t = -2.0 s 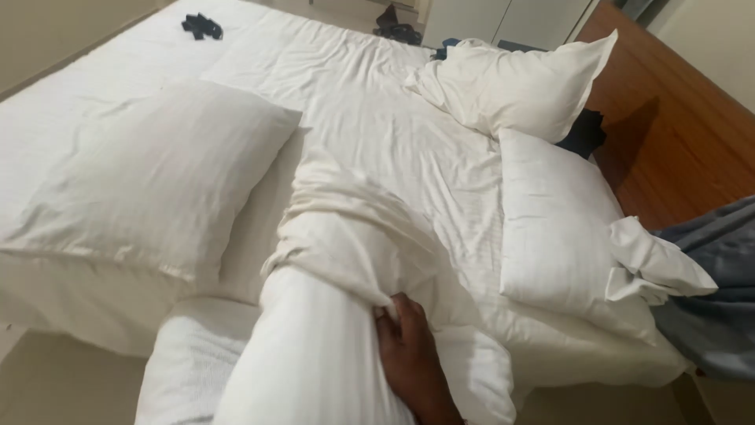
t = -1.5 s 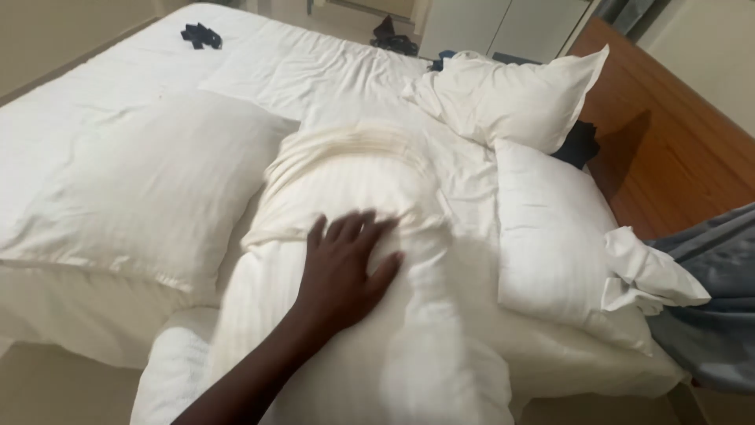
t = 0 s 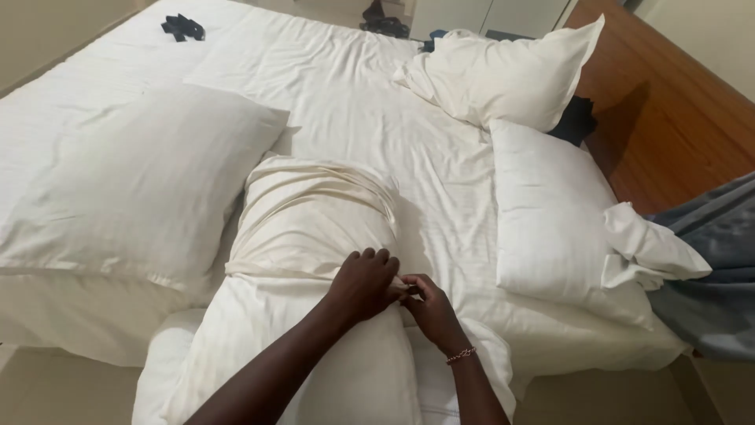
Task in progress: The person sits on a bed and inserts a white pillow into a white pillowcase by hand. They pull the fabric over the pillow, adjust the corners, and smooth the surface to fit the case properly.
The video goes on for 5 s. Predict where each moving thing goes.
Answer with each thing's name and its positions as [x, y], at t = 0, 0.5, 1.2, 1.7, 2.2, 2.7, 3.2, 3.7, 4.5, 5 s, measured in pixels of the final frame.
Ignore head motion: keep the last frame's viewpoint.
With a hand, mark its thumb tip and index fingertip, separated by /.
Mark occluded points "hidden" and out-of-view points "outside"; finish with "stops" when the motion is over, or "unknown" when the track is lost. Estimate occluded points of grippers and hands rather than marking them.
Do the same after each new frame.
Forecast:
white pillow: [295, 319] [293, 316] [289, 315] [285, 315] [322, 352] [305, 360] [295, 347] [278, 353] [272, 350] [285, 356]
left hand: [400, 293]/[388, 273] [401, 278]/[392, 264] [402, 277]/[390, 274] [366, 272]/[365, 273] [368, 280]/[360, 273] [327, 271]/[318, 280] [266, 282]/[270, 269] [252, 275]/[254, 277] [256, 280]/[251, 274] [268, 283]/[268, 275]
right hand: [404, 292]/[398, 281] [409, 277]/[399, 289] [403, 287]/[400, 282] [404, 281]/[401, 289] [383, 281]/[380, 282] [344, 290]/[348, 274] [352, 275]/[350, 281] [287, 289]/[290, 274] [280, 280]/[286, 286] [287, 290]/[290, 294]

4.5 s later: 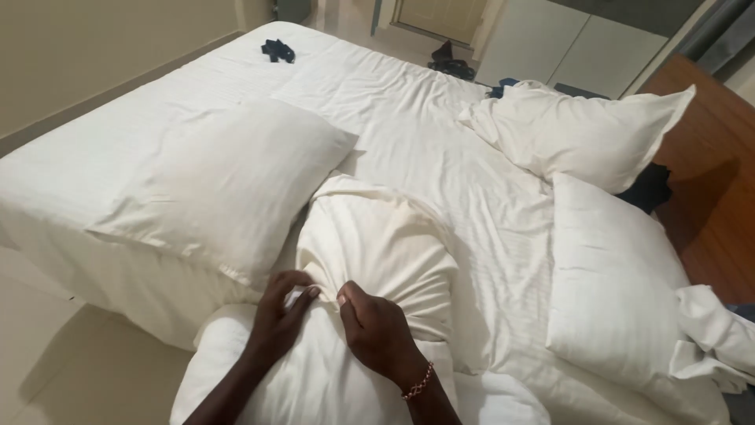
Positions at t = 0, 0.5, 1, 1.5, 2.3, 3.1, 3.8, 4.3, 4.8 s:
white pillow: [321, 366] [333, 376] [402, 380] [400, 378] [397, 380] [329, 383] [341, 394] [368, 424] [379, 411]
off-white pillowcase: [375, 254] [388, 263] [391, 265] [392, 266] [389, 266] [390, 265] [391, 263] [388, 275] [387, 273]
left hand: [313, 293]/[310, 286] [324, 299]/[326, 291] [289, 304]/[304, 313] [287, 325]/[289, 311] [277, 329]/[290, 330] [278, 330]/[291, 325] [316, 320]/[318, 326] [372, 360]/[374, 342] [368, 334]/[368, 336]
right hand: [342, 300]/[345, 306] [348, 311]/[349, 315] [303, 331]/[305, 320] [308, 319]/[309, 314] [294, 336]/[298, 331] [333, 336]/[339, 330] [360, 345]/[365, 334] [395, 344]/[396, 352] [425, 353]/[428, 343]

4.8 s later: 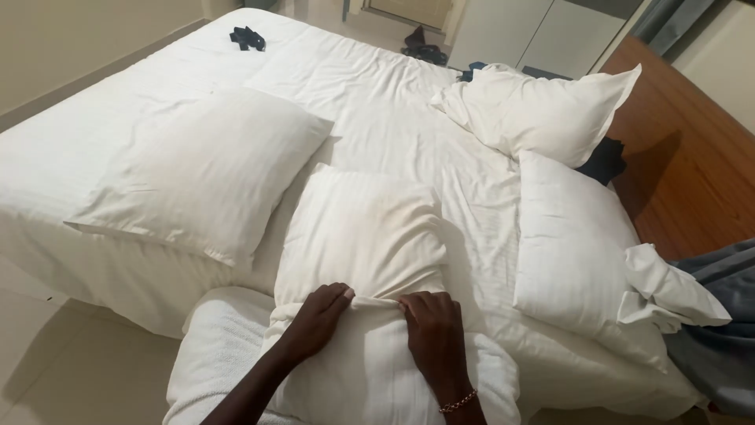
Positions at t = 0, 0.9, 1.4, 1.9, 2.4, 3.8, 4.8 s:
white pillow: [360, 360] [395, 365] [330, 346] [334, 350] [336, 352] [355, 362] [332, 369]
left hand: [348, 295]/[348, 298] [397, 308]/[392, 307] [420, 320]/[426, 312] [431, 330]/[429, 312] [437, 333]/[440, 322] [337, 314]/[325, 303] [304, 345]/[298, 330]
right hand: [399, 306]/[402, 298] [435, 305]/[434, 301] [436, 317]/[438, 305] [453, 320]/[443, 321] [442, 331]/[444, 322] [406, 329]/[404, 322] [367, 346]/[382, 343]

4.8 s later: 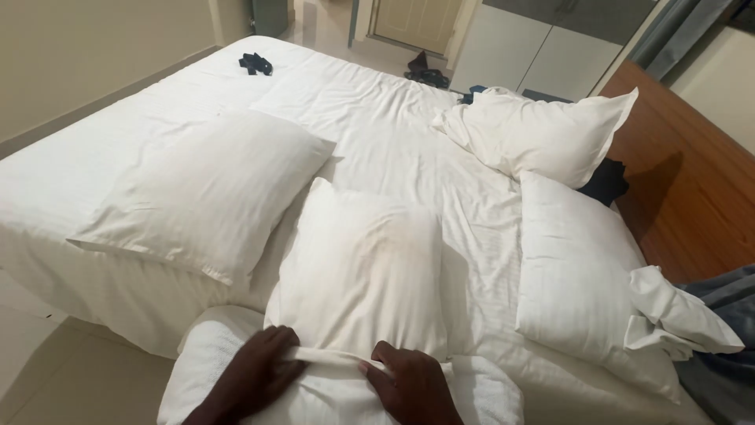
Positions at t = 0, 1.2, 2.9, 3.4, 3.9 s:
white pillow: [330, 392] [310, 390] [362, 270] [323, 319] [325, 321]
off-white pillowcase: [361, 274] [368, 275] [380, 180] [357, 226] [362, 226]
left hand: [302, 366]/[296, 350] [278, 345]/[292, 334] [480, 263]/[478, 252] [417, 321]/[426, 310] [425, 326]/[421, 315]
right hand: [365, 369]/[382, 365] [332, 354]/[344, 335] unknown

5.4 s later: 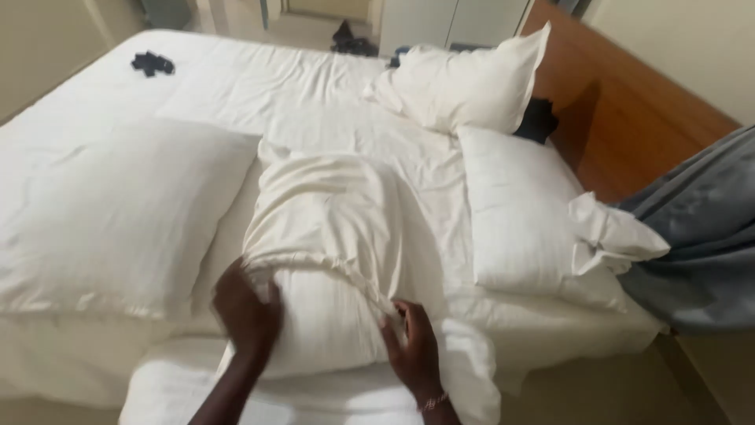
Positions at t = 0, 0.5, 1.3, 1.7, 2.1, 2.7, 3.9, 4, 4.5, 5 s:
white pillow: [319, 319] [281, 324] [278, 332] [279, 331] [275, 334] [275, 336] [269, 346] [265, 343] [253, 344] [319, 352]
off-white pillowcase: [328, 215] [323, 224] [324, 229] [326, 228] [322, 234] [325, 237] stops
left hand: [275, 276]/[248, 259] [358, 316]/[369, 300] [364, 329]/[368, 318] [376, 361]/[379, 320] [360, 340]/[366, 327] [363, 327]/[370, 314] [365, 353]/[360, 333] [360, 354]/[355, 331] [353, 350]/[334, 323] [287, 332]/[294, 317]
right hand: [387, 316]/[396, 301] [384, 327]/[386, 315] [384, 334]/[390, 325] [404, 340]/[403, 333] [406, 321]/[413, 319] [400, 359]/[408, 365] [369, 351]/[373, 338] [370, 350]/[373, 340] [386, 341]/[389, 333] [381, 340]/[384, 331]

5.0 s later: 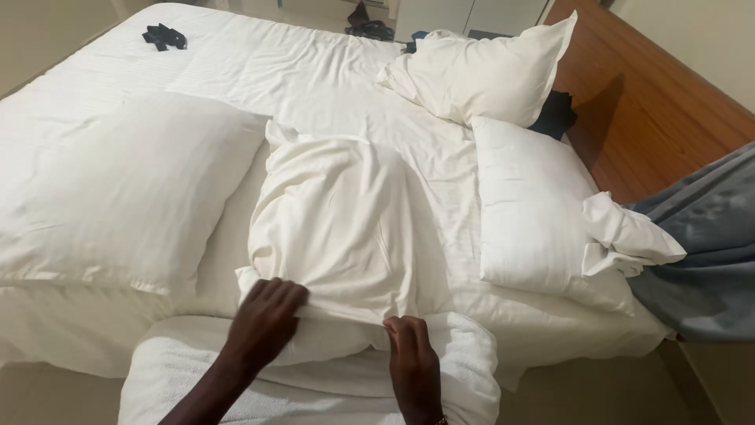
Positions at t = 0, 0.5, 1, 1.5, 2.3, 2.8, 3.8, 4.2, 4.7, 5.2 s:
white pillow: [324, 338] [311, 339] [337, 351] [315, 358] [338, 252] [328, 253] [324, 257] [326, 255] [329, 263] [334, 256]
off-white pillowcase: [335, 228] [333, 230] [341, 238] [336, 241] [340, 234] [330, 239] [326, 245] [328, 243] [330, 249] [336, 244]
left hand: [294, 316]/[301, 301] [266, 305]/[266, 288] [298, 334]/[309, 317] [278, 358]/[269, 320] [256, 305]/[245, 299] [238, 313]/[229, 316] [209, 344]/[205, 326] [200, 349]/[199, 331] [243, 314]/[225, 298] [257, 309]/[250, 281]
right hand: [388, 330]/[391, 320] [398, 328]/[403, 318] [386, 337]/[392, 313] [401, 352]/[395, 340] [393, 354]/[391, 325] [394, 352]/[395, 324] [440, 327]/[441, 322] [439, 356]/[440, 334] [436, 360]/[427, 346] [393, 298]/[401, 312]

